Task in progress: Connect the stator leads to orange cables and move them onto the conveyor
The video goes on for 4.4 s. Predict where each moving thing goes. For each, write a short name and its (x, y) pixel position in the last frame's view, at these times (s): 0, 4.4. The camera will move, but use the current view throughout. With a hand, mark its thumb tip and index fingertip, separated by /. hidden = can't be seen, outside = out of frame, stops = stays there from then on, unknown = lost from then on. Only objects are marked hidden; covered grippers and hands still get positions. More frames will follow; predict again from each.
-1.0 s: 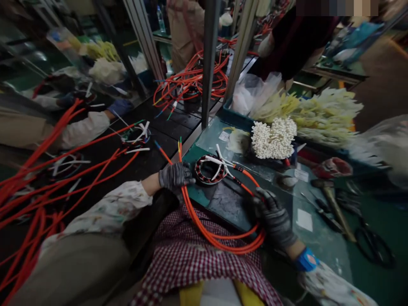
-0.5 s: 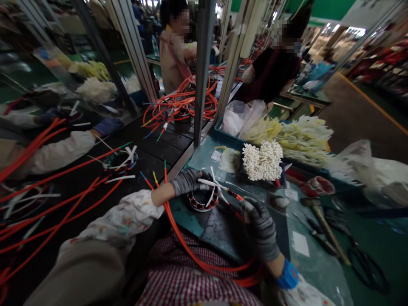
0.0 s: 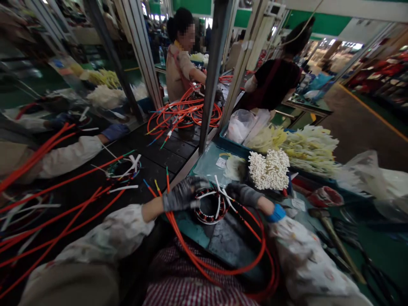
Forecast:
left hand: (203, 204)/(206, 190) (175, 69)/(173, 77)

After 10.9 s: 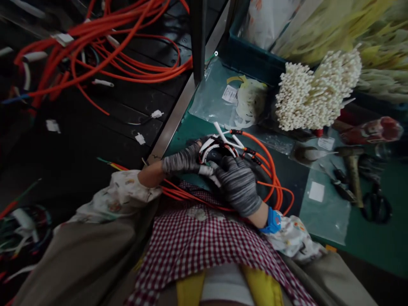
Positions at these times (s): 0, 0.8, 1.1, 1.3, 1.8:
stator ring with white sleeves and orange cables: (215, 155) (225, 171) (225, 172) (231, 178) (229, 176)
left hand: (209, 169)/(217, 139) (215, 188)/(227, 160) unknown
right hand: (208, 172)/(208, 163) (216, 189)/(208, 184) (233, 188)/(229, 178) (228, 186)/(232, 174) (225, 190)/(233, 177)

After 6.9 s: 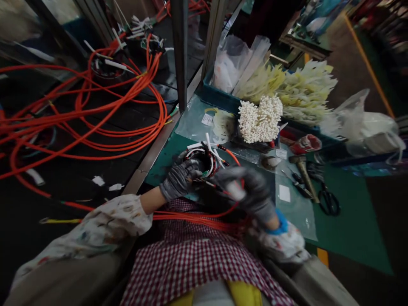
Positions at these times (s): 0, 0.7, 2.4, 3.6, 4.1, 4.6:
thin white tying string: hidden hidden (206, 184) (206, 175) (207, 172) (231, 161)
left hand: (202, 182)/(200, 176) (200, 179)/(201, 177) (201, 185)/(202, 182) (202, 184)/(205, 182) (201, 181)/(201, 180) (176, 174)/(188, 177)

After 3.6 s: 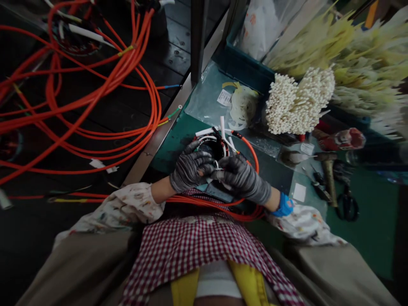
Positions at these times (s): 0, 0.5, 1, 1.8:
stator ring with white sleeves and orange cables: (212, 153) (208, 151) (207, 155) (206, 146)
green curved circuit board with orange cable: (215, 168) (211, 171) (210, 166) (215, 152)
thin white tying string: (217, 166) (218, 162) (248, 154) (328, 135)
left hand: (211, 174)/(214, 171) (210, 169)/(209, 168) (184, 161)/(196, 165) (203, 163)/(200, 159)
right hand: (216, 175)/(214, 173) (218, 144)/(212, 141) unknown

